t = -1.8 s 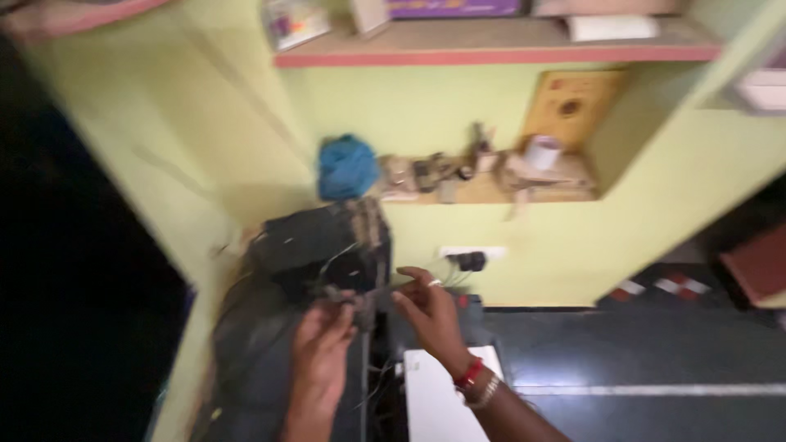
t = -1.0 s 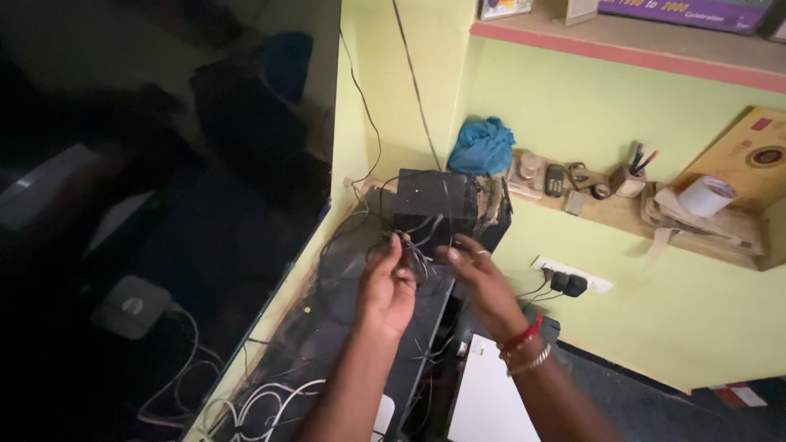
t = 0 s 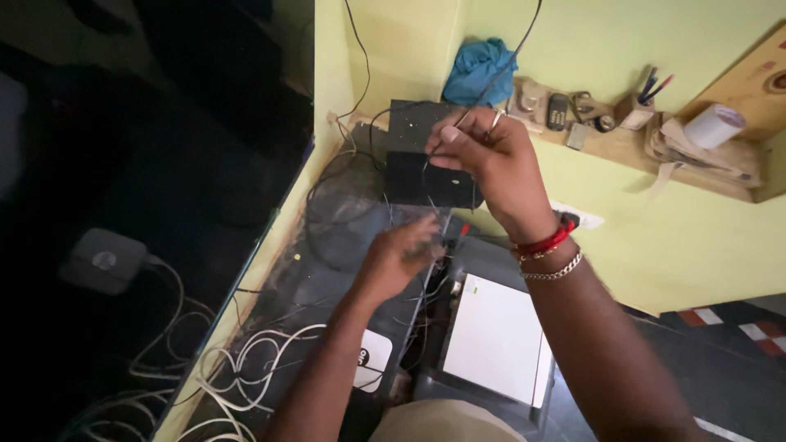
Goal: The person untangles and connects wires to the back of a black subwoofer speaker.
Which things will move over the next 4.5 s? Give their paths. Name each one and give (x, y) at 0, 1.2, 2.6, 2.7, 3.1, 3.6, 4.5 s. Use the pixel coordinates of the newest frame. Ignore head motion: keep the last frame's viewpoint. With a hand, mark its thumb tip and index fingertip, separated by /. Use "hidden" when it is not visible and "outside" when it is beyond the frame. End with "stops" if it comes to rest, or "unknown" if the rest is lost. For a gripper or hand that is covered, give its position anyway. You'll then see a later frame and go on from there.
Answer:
coil of black wire: (399, 239) (405, 206) (346, 172) stops
thin black speaker wire lead: hidden hidden (448, 284) (438, 270) (435, 293) (419, 340) (352, 253)
left hand: (439, 253)/(432, 216) (385, 209)/(389, 212) (383, 260)/(373, 252) (419, 276)/(420, 278) (440, 319)/(423, 300) (426, 355)/(424, 361) (353, 260)/(368, 267)
right hand: (449, 130)/(445, 139) (420, 266)/(428, 252) (459, 266)/(438, 246) (447, 264)/(429, 244) (432, 264)/(418, 246) (404, 247)/(402, 233) (370, 192)/(368, 184)

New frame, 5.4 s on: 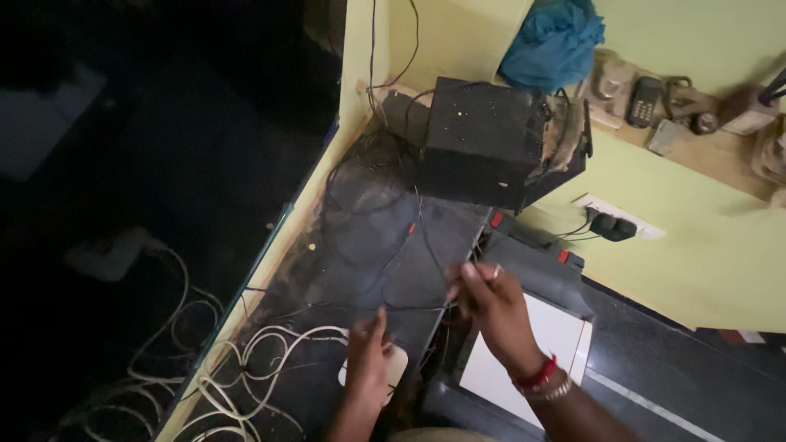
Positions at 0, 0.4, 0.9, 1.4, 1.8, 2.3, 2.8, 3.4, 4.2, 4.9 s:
thin black speaker wire lead: (424, 307) (489, 313) (595, 408) outside outside outside outside outside outside (518, 401)
left hand: (380, 313)/(380, 322) (484, 310)/(488, 295) (598, 411)/(573, 425) outside outside outside outside outside outside (504, 402)/(489, 426)
right hand: (468, 268)/(453, 282) (482, 353)/(469, 363) outside/(653, 434) outside outside outside outside outside outside (546, 402)/(543, 389)

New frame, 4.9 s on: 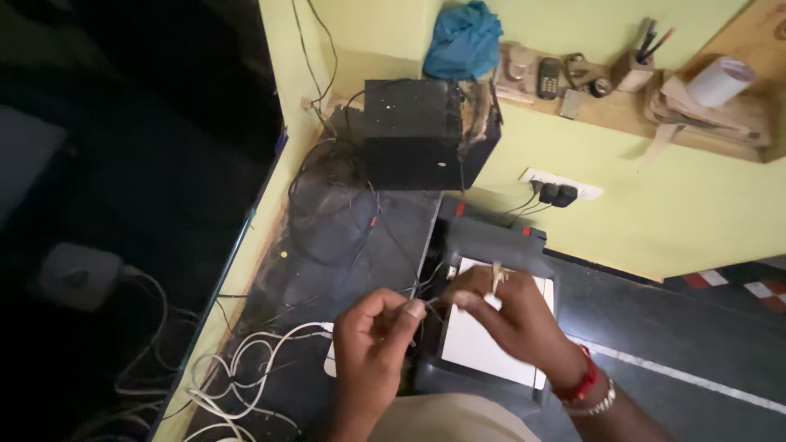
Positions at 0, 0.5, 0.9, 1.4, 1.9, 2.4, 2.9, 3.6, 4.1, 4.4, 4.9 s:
black subwoofer speaker: (426, 133) (422, 128) (435, 123) (437, 120) (401, 138) (411, 140) (402, 150) (415, 172) (423, 166) (425, 156) (414, 150)
thin black speaker wire lead: (430, 304) (376, 281) (379, 271) (405, 240) (414, 241) (393, 212) (398, 232) (418, 242) (428, 157) (428, 148) (424, 190)
left hand: (417, 304)/(410, 328) (371, 289)/(374, 301) (374, 274)/(375, 288) (402, 235)/(400, 242) (417, 246)/(413, 248) (389, 211)/(386, 209) (396, 234)/(391, 235) (414, 242)/(408, 244) (423, 158)/(416, 156) (424, 152)/(418, 149) (418, 186)/(410, 187)
right hand: (451, 300)/(452, 294) (352, 112)/(406, 76) (366, 103)/(386, 75) (381, 137)/(384, 94) (377, 198)/(344, 149) (402, 197)/(417, 146) (422, 217)/(424, 173) (451, 168)/(455, 143) (442, 120)/(449, 101) (459, 189)/(472, 187) (438, 214)/(461, 200)

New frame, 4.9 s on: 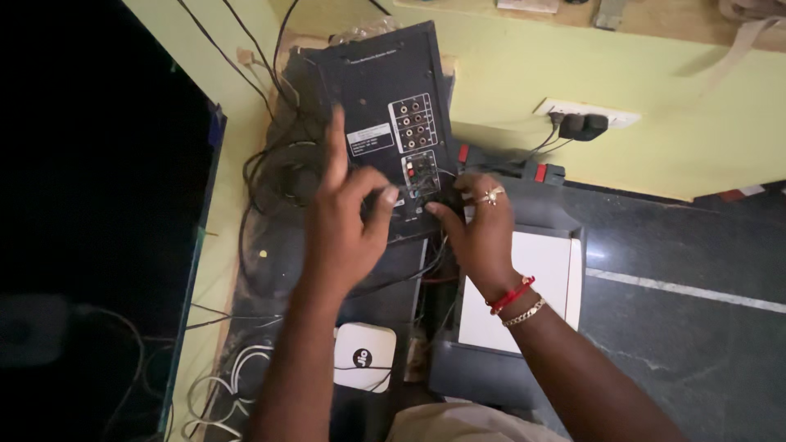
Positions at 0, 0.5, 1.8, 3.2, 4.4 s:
thin black speaker wire lead: (400, 190) (434, 243) (446, 236) (446, 244) (451, 255)
left hand: (391, 187)/(380, 189) (426, 244)/(424, 236) (444, 249)/(439, 244) (430, 252)/(418, 249) (432, 252)/(420, 233)
right hand: (431, 206)/(459, 185) (431, 202)/(457, 185) (471, 205)/(473, 187) (444, 182)/(458, 158) (459, 262)/(461, 255)

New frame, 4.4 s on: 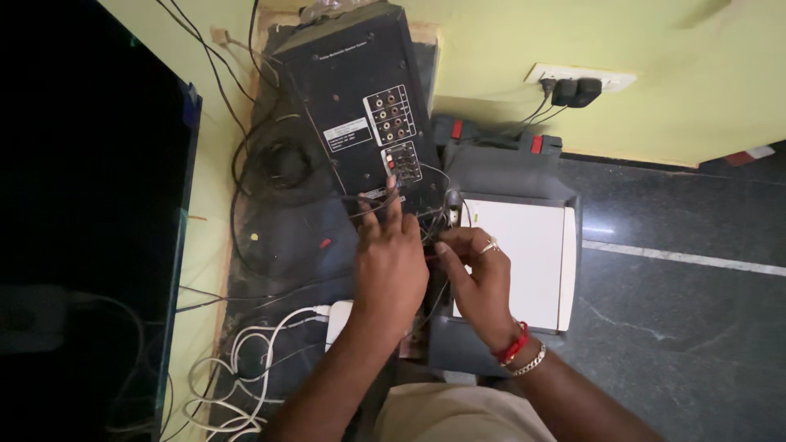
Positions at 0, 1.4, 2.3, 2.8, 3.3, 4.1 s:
thin black speaker wire lead: (434, 239) (418, 210) (409, 203) (411, 194) (414, 204) (412, 195)
left hand: (414, 237)/(401, 218) (400, 241)/(397, 224) stops
right hand: (441, 246)/(444, 239) (424, 209)/(423, 206) (414, 204)/(421, 206) (414, 194)/(420, 198) (418, 207)/(422, 207) (412, 197)/(423, 202)

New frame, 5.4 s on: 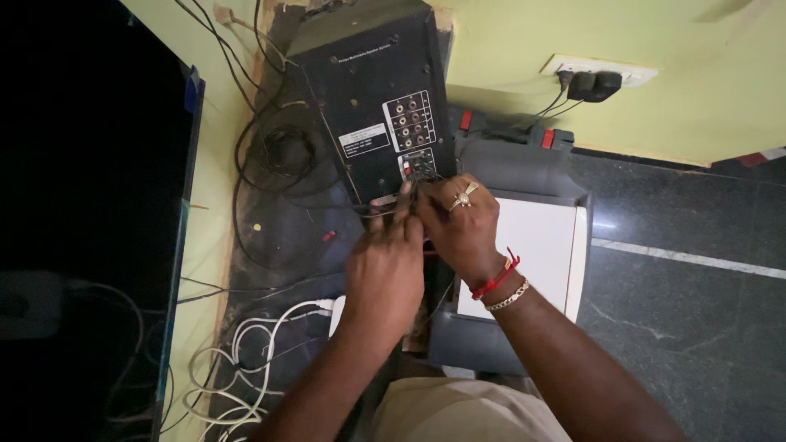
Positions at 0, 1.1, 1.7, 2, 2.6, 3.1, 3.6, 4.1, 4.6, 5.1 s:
black subwoofer speaker: (375, 108) (379, 107) (380, 102) (376, 102) (373, 101) (381, 102) (373, 103) (374, 91) (373, 87) (370, 93)
thin black speaker wire lead: (419, 185) (419, 186) (417, 181) (414, 178) (414, 183) (419, 179) (434, 188) (438, 189) (431, 186) (428, 196)
left hand: (407, 242)/(404, 221) (407, 245)/(405, 224) (407, 240)/(404, 220) (410, 242)/(402, 209) (408, 237)/(404, 209) (410, 246)/(407, 206) (408, 240)/(406, 216) (407, 230)/(405, 206) (407, 226)/(405, 208) (415, 220)/(405, 210)
right hand: (419, 195)/(426, 189) (418, 197)/(425, 192) (420, 189)/(426, 188) (418, 182)/(421, 183) (420, 186)/(423, 176) (416, 187)/(426, 186) (439, 191)/(442, 188) (444, 192)/(446, 187) (437, 191)/(438, 187) (432, 197)/(437, 193)

